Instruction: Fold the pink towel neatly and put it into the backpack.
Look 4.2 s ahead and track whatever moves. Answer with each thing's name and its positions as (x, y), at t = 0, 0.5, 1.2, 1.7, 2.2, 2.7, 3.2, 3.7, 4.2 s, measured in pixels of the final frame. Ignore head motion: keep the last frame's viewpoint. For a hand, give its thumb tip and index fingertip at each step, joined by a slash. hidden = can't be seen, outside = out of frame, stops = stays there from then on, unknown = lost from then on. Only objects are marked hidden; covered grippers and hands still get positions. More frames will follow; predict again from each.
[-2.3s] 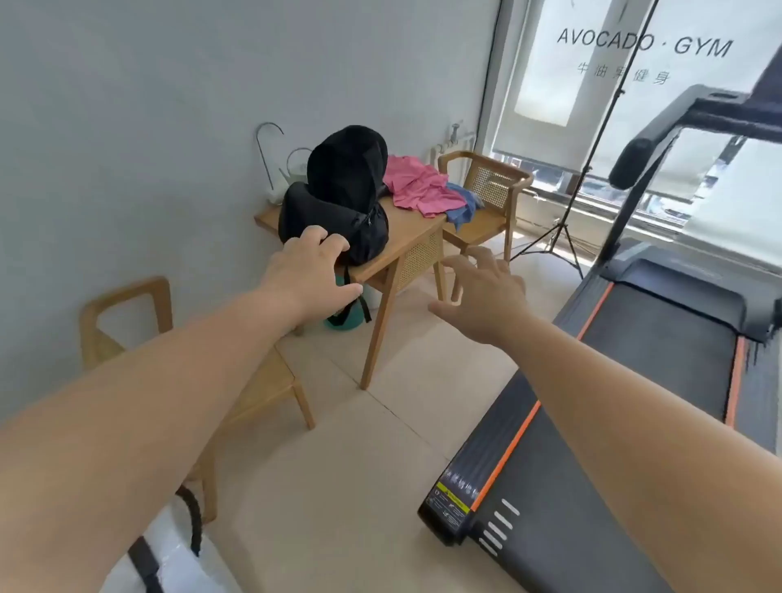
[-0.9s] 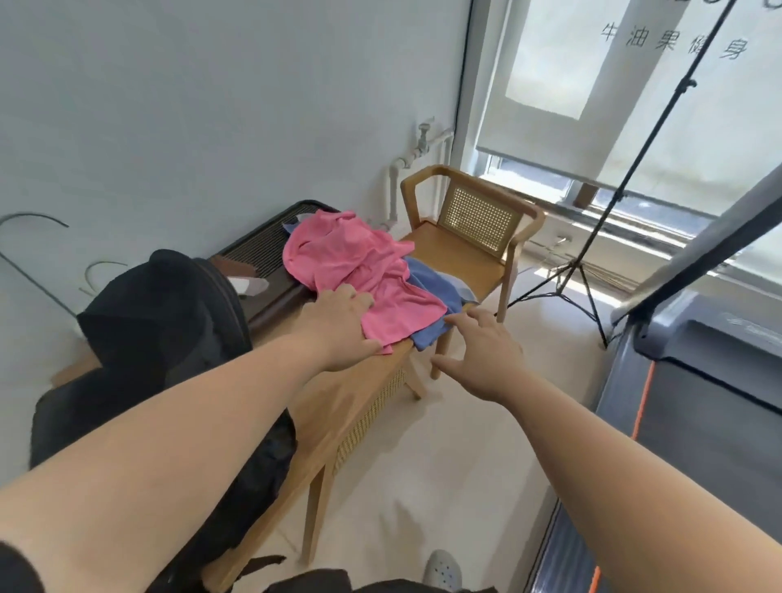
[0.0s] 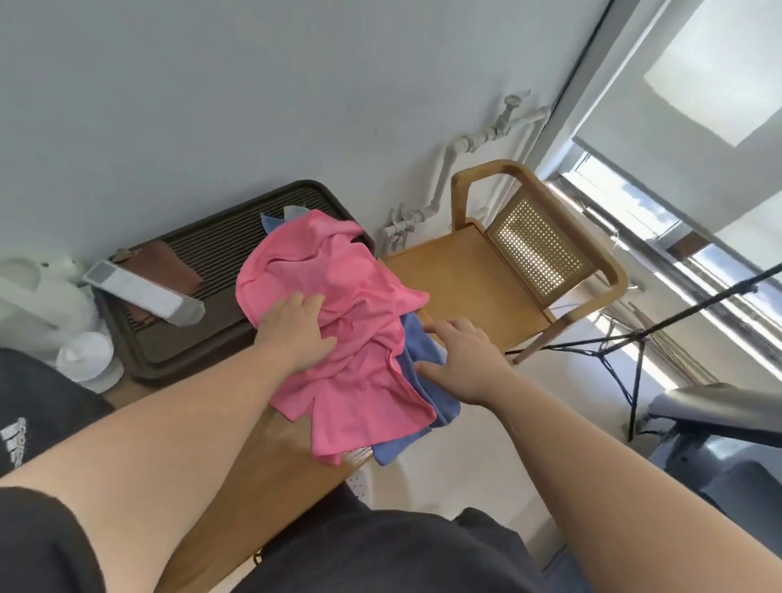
pink towel: (354, 385) (358, 377) (370, 366) (342, 381) (347, 401) (354, 405) (367, 378) (371, 358) (362, 350)
left hand: (335, 340)/(317, 296) (316, 327)/(315, 326) (325, 284)/(333, 290) (298, 388)/(267, 378) (341, 399)/(308, 342) (307, 385)/(300, 399) (277, 357)/(278, 373) (281, 332)/(284, 347) (316, 335)/(280, 325)
right hand: (415, 363)/(426, 326) (392, 329)/(383, 299) (380, 326)/(387, 325) (381, 305)/(389, 317) (347, 325)/(359, 351) (426, 416)/(427, 395) (430, 299)/(421, 298) (416, 259)/(412, 275) (399, 276)/(406, 274)

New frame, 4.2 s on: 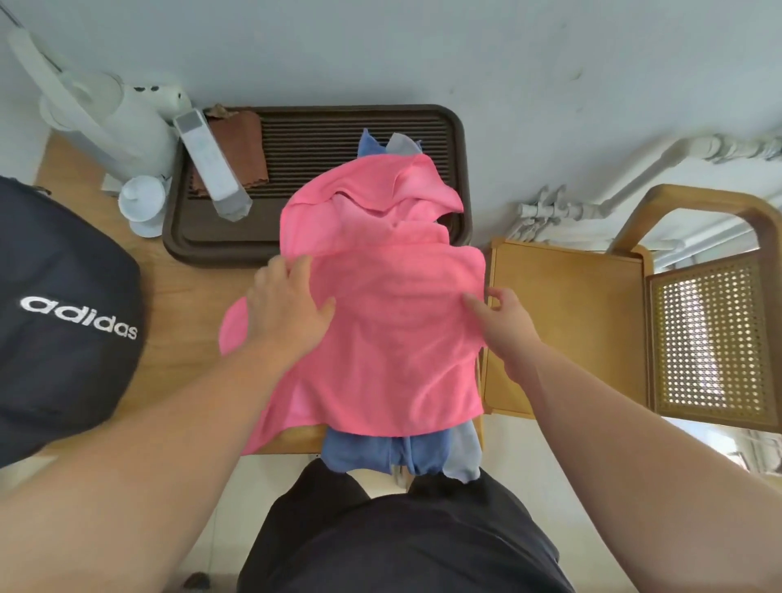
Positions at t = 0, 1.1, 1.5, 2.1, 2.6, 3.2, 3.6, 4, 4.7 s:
pink towel: (379, 342) (377, 342) (359, 341) (352, 334) (336, 325) (274, 378) (279, 374) (265, 372) (234, 373)
left hand: (331, 304)/(303, 270) (352, 415)/(337, 362) (305, 386)/(298, 358) (223, 397)/(209, 410) (206, 422)/(204, 403) (165, 391)/(163, 402) (159, 418)/(161, 438) (105, 391)/(115, 398) (132, 434)/(122, 435)
right hand: (466, 292)/(484, 290) (459, 396)/(466, 397) (419, 355)/(448, 379) (241, 367)/(230, 337) (231, 347)/(200, 322) (215, 312)/(211, 321) (202, 288)/(196, 298) (186, 285)/(212, 297) (146, 274)/(150, 275)

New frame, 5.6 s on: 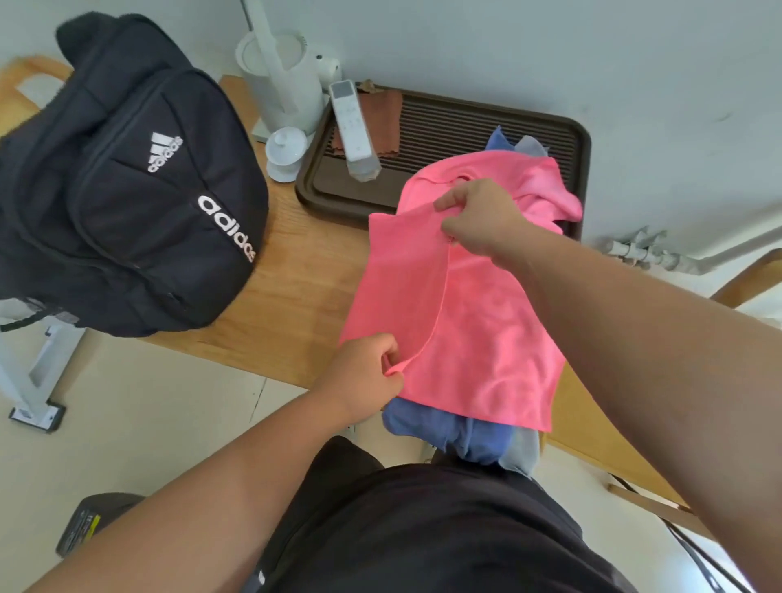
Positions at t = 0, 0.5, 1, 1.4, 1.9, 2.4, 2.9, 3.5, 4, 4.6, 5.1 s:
pink towel: (446, 320) (458, 330) (437, 344) (426, 330) (419, 329) (351, 335) (348, 333) (372, 323) (362, 330) (358, 328) (369, 326)
left hand: (394, 374)/(391, 373) (440, 366)/(419, 366) (361, 342)/(346, 338) (363, 339)/(349, 345) (333, 363)/(335, 351) (250, 364)/(252, 371) (289, 346)/(275, 340) (373, 383)/(365, 363) (349, 400)/(350, 390) (338, 381)/(336, 393) (385, 404)/(380, 406)
right hand: (452, 229)/(433, 212) (473, 266)/(477, 238) (404, 273)/(381, 263) (400, 235)/(393, 239) (388, 211)/(379, 216) (331, 237)/(320, 235) (339, 258)/(343, 248) (419, 332)/(421, 288) (387, 317)/(398, 284) (398, 310)/(401, 276) (436, 297)/(437, 275)

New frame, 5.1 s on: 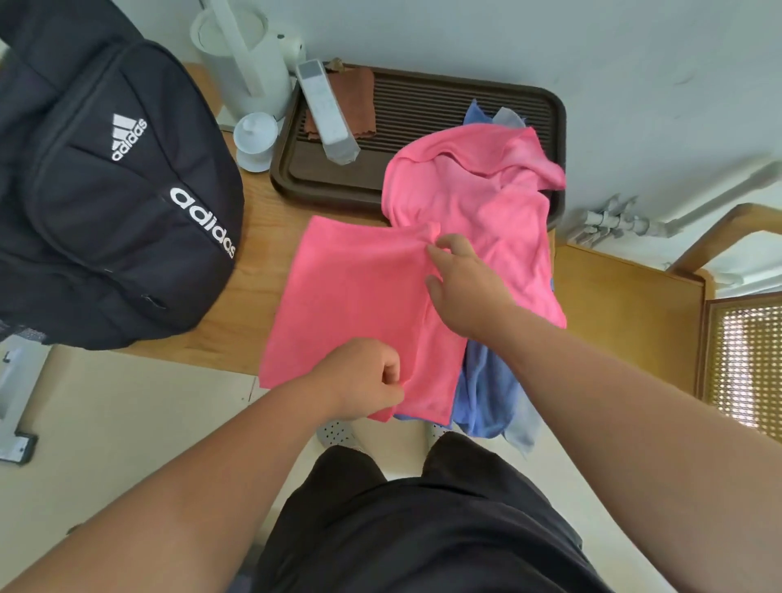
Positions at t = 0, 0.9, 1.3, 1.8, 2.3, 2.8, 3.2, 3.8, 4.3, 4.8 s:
pink towel: (367, 312) (392, 319) (381, 323) (382, 323) (382, 328) (386, 292) (374, 313) (372, 330) (369, 330) (377, 331)
left hand: (391, 388)/(387, 391) (386, 349)/(374, 334) (340, 292)/(332, 262) (345, 266)/(340, 226) (338, 241)/(337, 236) (329, 192)/(331, 199) (309, 246)/(315, 245) (299, 340)/(300, 339) (306, 300)/(288, 283) (309, 291)/(305, 276)
right hand: (432, 276)/(430, 253) (451, 300)/(461, 264) (432, 296)/(460, 290) (468, 250)/(480, 262) (475, 269)/(474, 265) (489, 230)/(478, 231) (479, 311)/(467, 300) (430, 371)/(435, 389) (367, 327)/(386, 294) (344, 337)/(368, 292)

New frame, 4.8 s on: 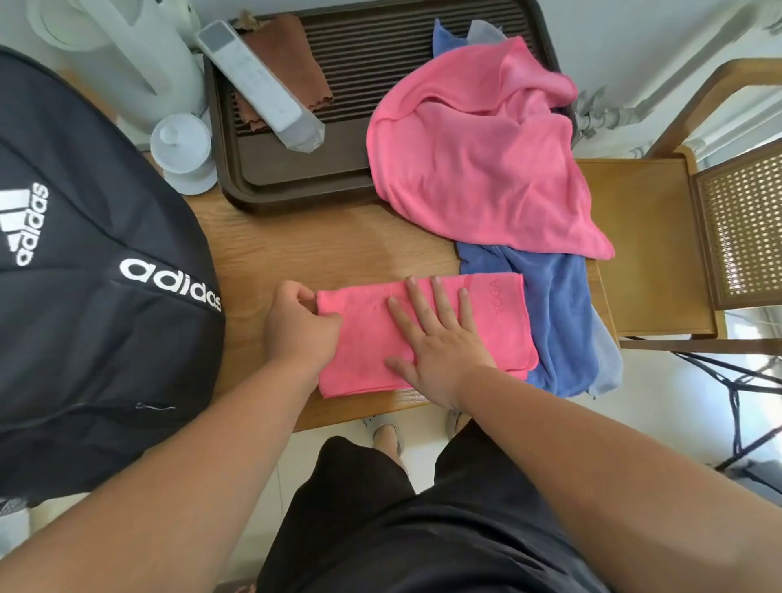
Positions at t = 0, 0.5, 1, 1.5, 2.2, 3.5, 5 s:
pink towel: (422, 334) (416, 334) (499, 330) (497, 319) (470, 328) (362, 325) (370, 329)
left hand: (327, 316)/(316, 301) (332, 308)/(333, 289) (475, 303)/(486, 295) (487, 322)/(489, 317) (446, 349)/(438, 346) (327, 354)/(323, 370) (385, 369)/(350, 304)
right hand: (388, 353)/(394, 293) (412, 350)/(410, 290) (530, 331)/(514, 293) (538, 333)/(523, 282) (499, 285)/(484, 278) (411, 311)/(416, 317) (411, 320)/(398, 298)

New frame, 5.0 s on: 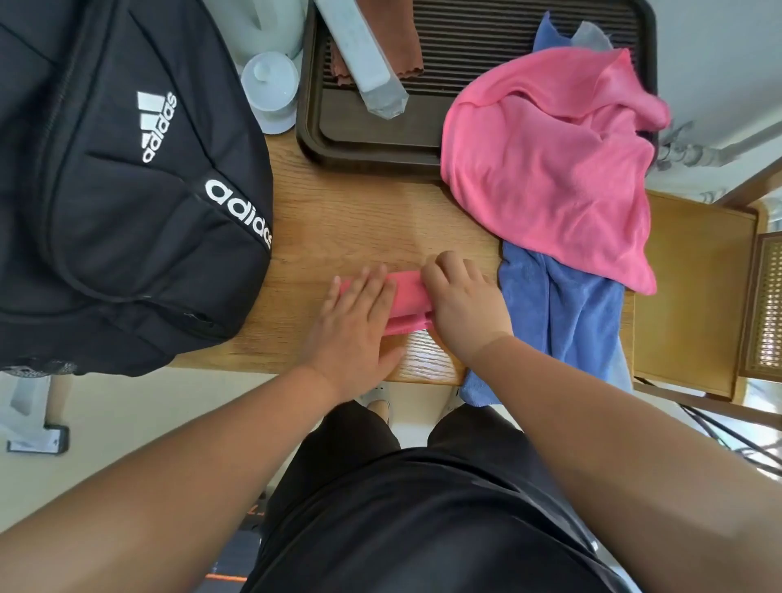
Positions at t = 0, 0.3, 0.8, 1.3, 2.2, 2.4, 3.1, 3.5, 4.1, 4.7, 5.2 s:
pink towel: (401, 301) (400, 306) (397, 310) (414, 317) outside hidden outside outside (19, 153) (95, 141) (159, 147)
left hand: (407, 340)/(390, 273) (408, 373)/(390, 304) (395, 323)/(389, 275) (426, 328)/(394, 316) unknown
right hand: (440, 303)/(434, 280) (418, 341)/(431, 284) (405, 316)/(410, 267) (429, 320)/(429, 293) unknown

